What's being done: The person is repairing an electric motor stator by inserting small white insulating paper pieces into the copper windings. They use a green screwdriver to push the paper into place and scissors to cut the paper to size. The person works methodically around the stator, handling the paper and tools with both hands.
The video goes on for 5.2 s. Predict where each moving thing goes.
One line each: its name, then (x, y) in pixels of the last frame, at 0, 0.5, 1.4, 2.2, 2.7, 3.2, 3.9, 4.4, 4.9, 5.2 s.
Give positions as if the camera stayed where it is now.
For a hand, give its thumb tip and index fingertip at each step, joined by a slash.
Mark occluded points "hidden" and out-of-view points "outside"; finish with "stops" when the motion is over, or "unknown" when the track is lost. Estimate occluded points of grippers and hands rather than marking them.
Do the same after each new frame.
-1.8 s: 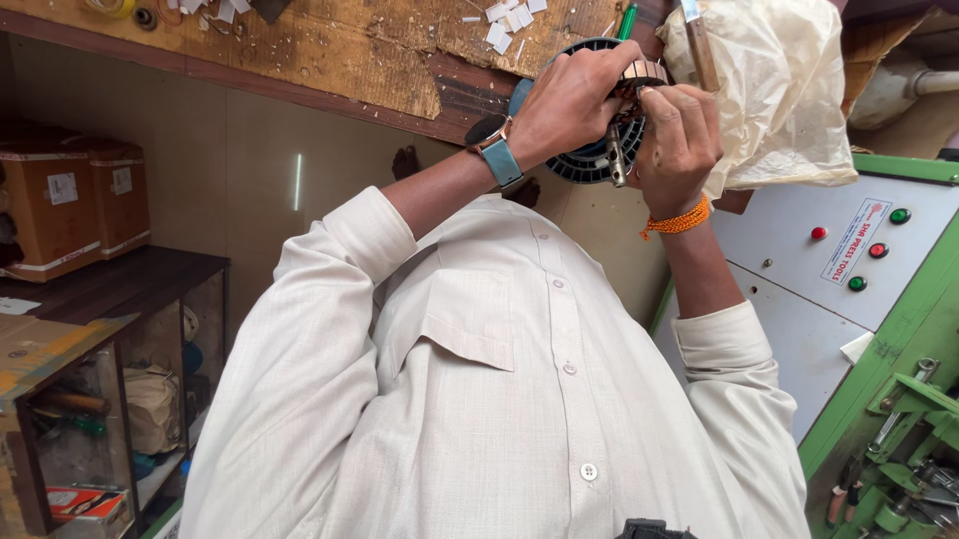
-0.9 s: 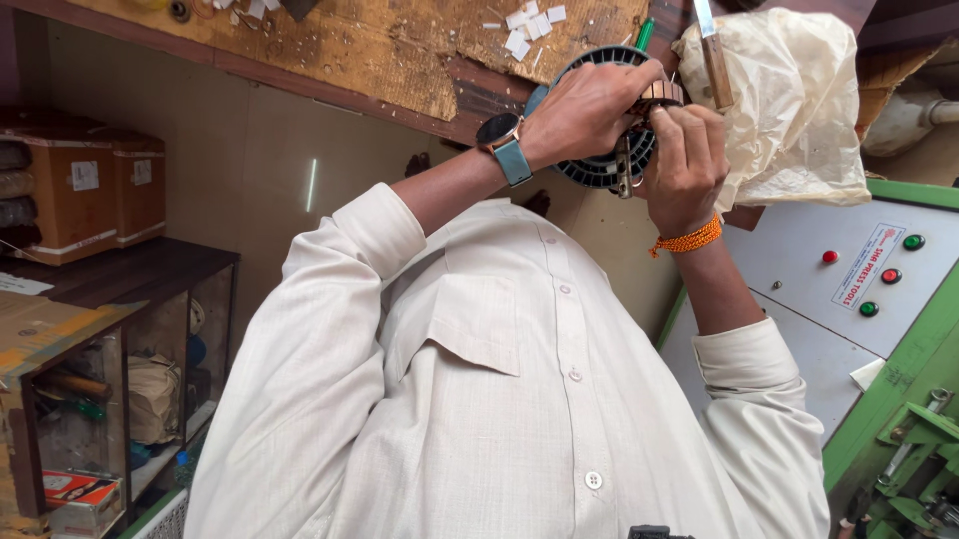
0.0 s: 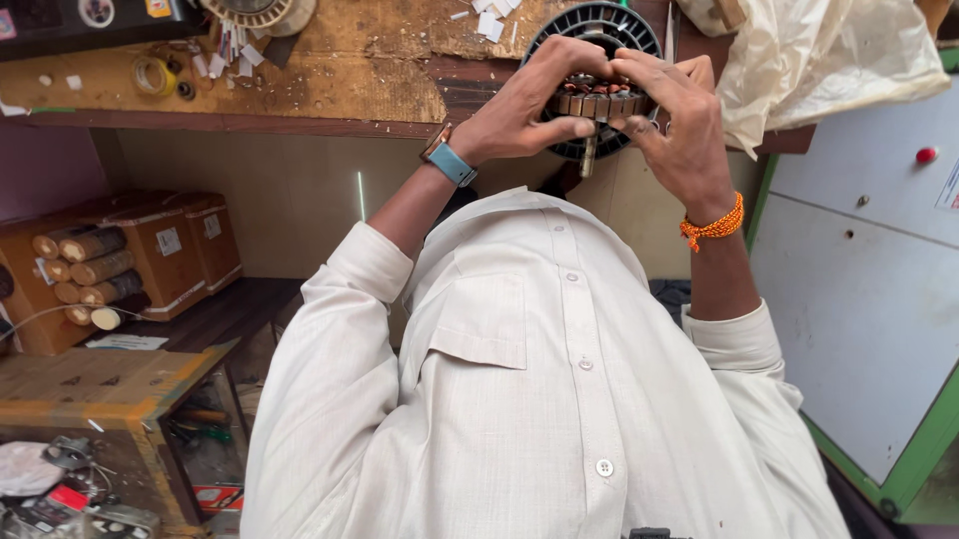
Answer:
copper-wound motor stator with shaft: (599, 102) (628, 74) (624, 80) (619, 83) (624, 78) (631, 74) (621, 87) (635, 75) (635, 75) (642, 68)
small white insulating paper piece: hidden hidden (683, 148) (649, 89) (633, 92) (636, 86) (632, 81) (630, 78) (631, 82) hidden
left hand: (591, 129)/(605, 69) (615, 83)/(611, 47) (600, 74)/(602, 49) (622, 99)/(626, 58) (631, 98)/(626, 55) (628, 92)/(633, 51) (631, 93)/(636, 57) (638, 95)/(641, 56) (633, 84)/(635, 57) (632, 81)/(639, 56)
right hand: (607, 118)/(617, 57) (639, 104)/(647, 98) (692, 146)/(705, 150) (651, 90)/(661, 83) (640, 96)/(639, 95) (641, 89)/(648, 83) (649, 100)/(641, 91) (633, 84)/(621, 80) (657, 101)/(630, 84) (655, 101)/(637, 87)

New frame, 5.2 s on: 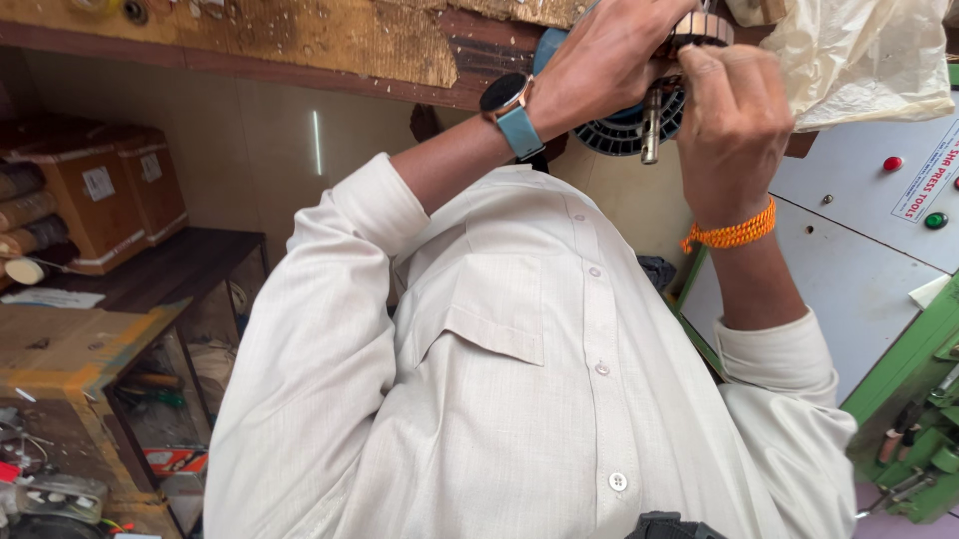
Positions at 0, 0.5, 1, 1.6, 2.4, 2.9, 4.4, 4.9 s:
copper-wound motor stator with shaft: (691, 36) (692, 26) (641, 75) (629, 57) (639, 98) (654, 59) (612, 94) (612, 102)
left hand: (670, 48)/(687, 21) (681, 45)/outside (631, 106)/(655, 57) (611, 106)/(625, 19) (626, 120)/(661, 84) (637, 79)/(669, 36) (600, 121)/(609, 82) (608, 124)/(622, 84)
right hand: (703, 75)/(691, 57) (702, 50)/(693, 43) (653, 93)/(672, 44) (654, 86)/(665, 28) (632, 79)/(657, 58) (654, 95)/(678, 44) (631, 122)/(641, 92) (632, 114)/(641, 84)

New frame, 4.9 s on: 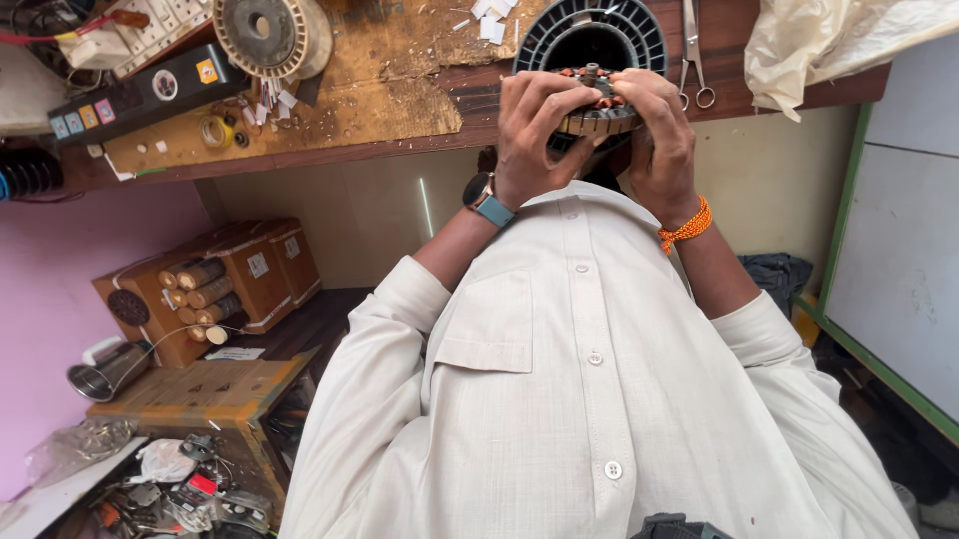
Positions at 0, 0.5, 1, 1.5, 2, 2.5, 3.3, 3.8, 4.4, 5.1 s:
copper-wound motor stator with shaft: (595, 109) (594, 107) (595, 55) (610, 47) (614, 53) (608, 36) (617, 46) (613, 52) (619, 51) (629, 44)
green-handled screwdriver: outside outside outside outside outside outside outside (745, 26) outside (696, 32)
left hand: (601, 130)/(594, 92) (597, 131)/(591, 90) (589, 82)/(593, 34) (597, 75)/(603, 23) (599, 79)/(612, 21) (605, 57)/(599, 4) (603, 71)/(604, 21) (601, 77)/(601, 27) (615, 75)/(614, 31) (637, 57)/(629, 20)
right hand: (621, 115)/(620, 85) (616, 121)/(622, 88) (631, 96)/(622, 62) (644, 87)/(630, 62) outside outside (769, 4)/outside (702, 42)/outside (703, 29)/outside (662, 39)/outside

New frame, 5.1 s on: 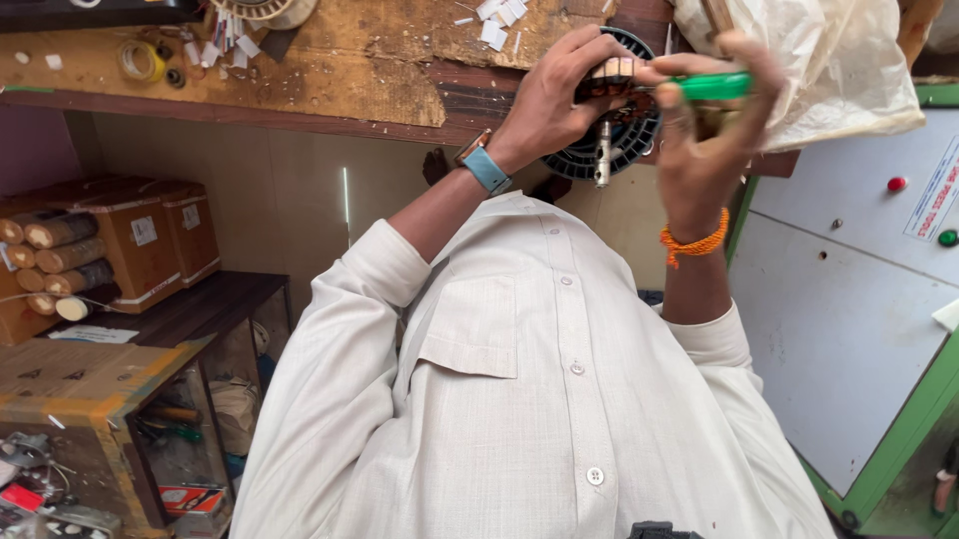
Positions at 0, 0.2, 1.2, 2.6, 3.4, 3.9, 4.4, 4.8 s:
copper-wound motor stator with shaft: (619, 84) (621, 87) (609, 92) (616, 117) (606, 113) stops
green-handled screwdriver: (701, 88) (730, 46) (661, 51) hidden (650, 37) stops
left hand: (622, 98)/(626, 62) (626, 95)/(630, 60) (619, 98)/(616, 61) (558, 144)/(585, 109) (596, 258)/(613, 252) (646, 252)/(660, 247) (582, 228)/(583, 219) (560, 211)/(556, 204)
right hand: (670, 87)/(746, 42) (689, 57)/outside (642, 68)/(701, 4) (622, 132)/(624, 85) (783, 147)/(777, 135) (717, 174)/(711, 155) (760, 84)/(761, 87) (781, 98)/(777, 91)

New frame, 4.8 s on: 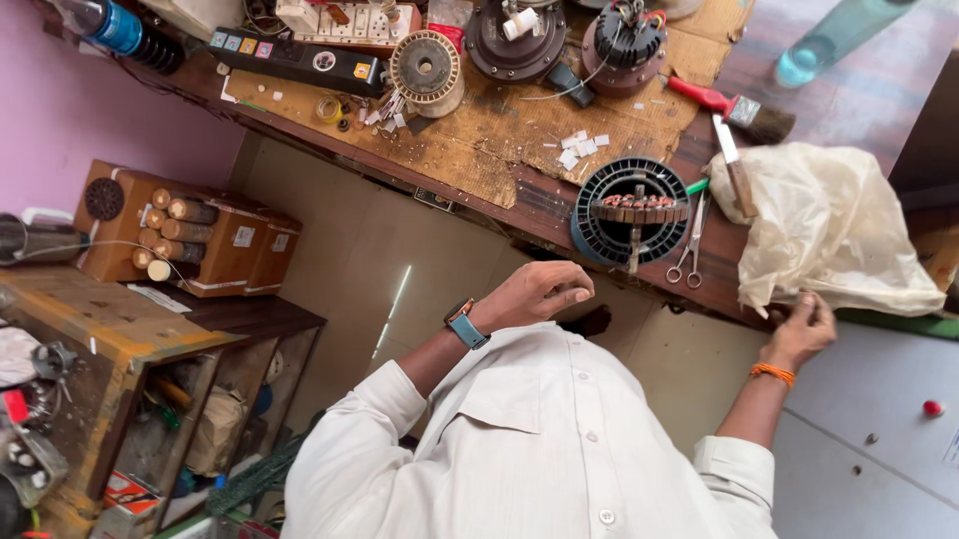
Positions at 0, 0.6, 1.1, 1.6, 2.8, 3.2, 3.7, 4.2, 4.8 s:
steel scissors: (694, 240) (694, 240) (694, 240) (690, 262) (622, 278) (626, 277) (742, 266) (706, 259) (713, 265)
small white insulating paper piece: hidden (625, 335) (603, 338) (604, 281) (619, 234) (620, 236) (619, 246) (622, 268) (621, 267)
left hand: (586, 296)/(585, 293) (621, 351)/(636, 331) (604, 342)/(610, 335) (597, 274)/(598, 271) (621, 222)/(625, 220) (621, 219)/(625, 221) (617, 249)/(626, 223) (621, 271)/(630, 260) (613, 269)/(622, 257)
right hand: (816, 285)/(813, 279) (631, 341)/(638, 337) (645, 344)/(661, 344) (673, 297)/(701, 276) (594, 347)/(590, 312) (601, 351)/(600, 332) (658, 273)/(673, 251) (623, 275)/(644, 261) (623, 273)/(646, 262)

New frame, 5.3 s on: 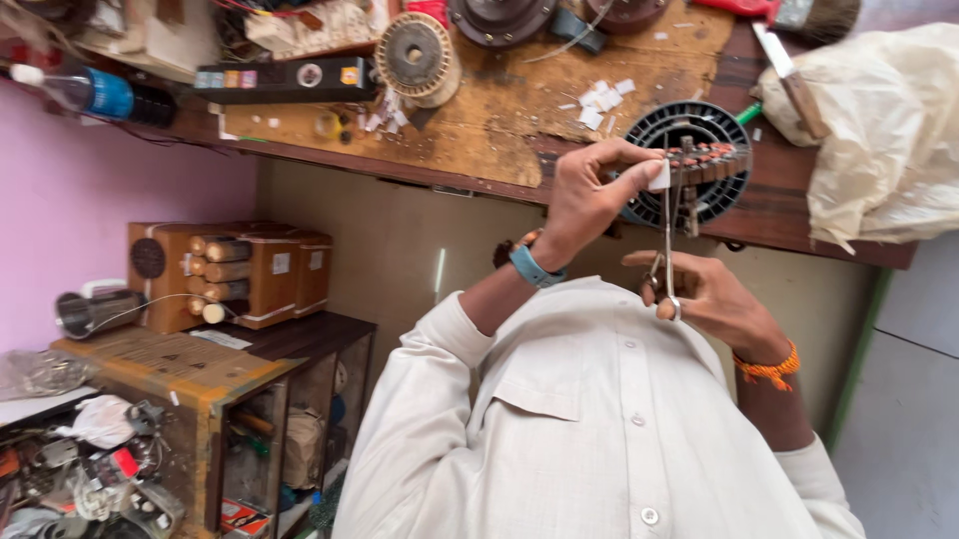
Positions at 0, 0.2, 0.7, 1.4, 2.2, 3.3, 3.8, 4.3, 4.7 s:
steel scissors: (668, 237) (676, 229) (679, 225) (755, 184) (683, 236) (768, 194) stops
small white insulating paper piece: (658, 175) (671, 178) (669, 182) (672, 155) (677, 181) (678, 248) (673, 239) (658, 208) hidden
left hand: (653, 165)/(658, 153) (664, 168)/(669, 160) (664, 172)/(670, 166) (660, 159)/(659, 142) (668, 176)/(672, 176) (665, 245)/(668, 240) (664, 240)/(668, 235) (654, 213)/(651, 209) (671, 228)/(677, 216)
right hand: (645, 313)/(626, 264) (657, 306)/(640, 264) (658, 308)/(646, 269) (677, 276)/(677, 238) (667, 311)/(669, 291) (696, 256)/(704, 231) (674, 244)/(683, 237) (663, 212)/(669, 198) (687, 210)/(690, 204)

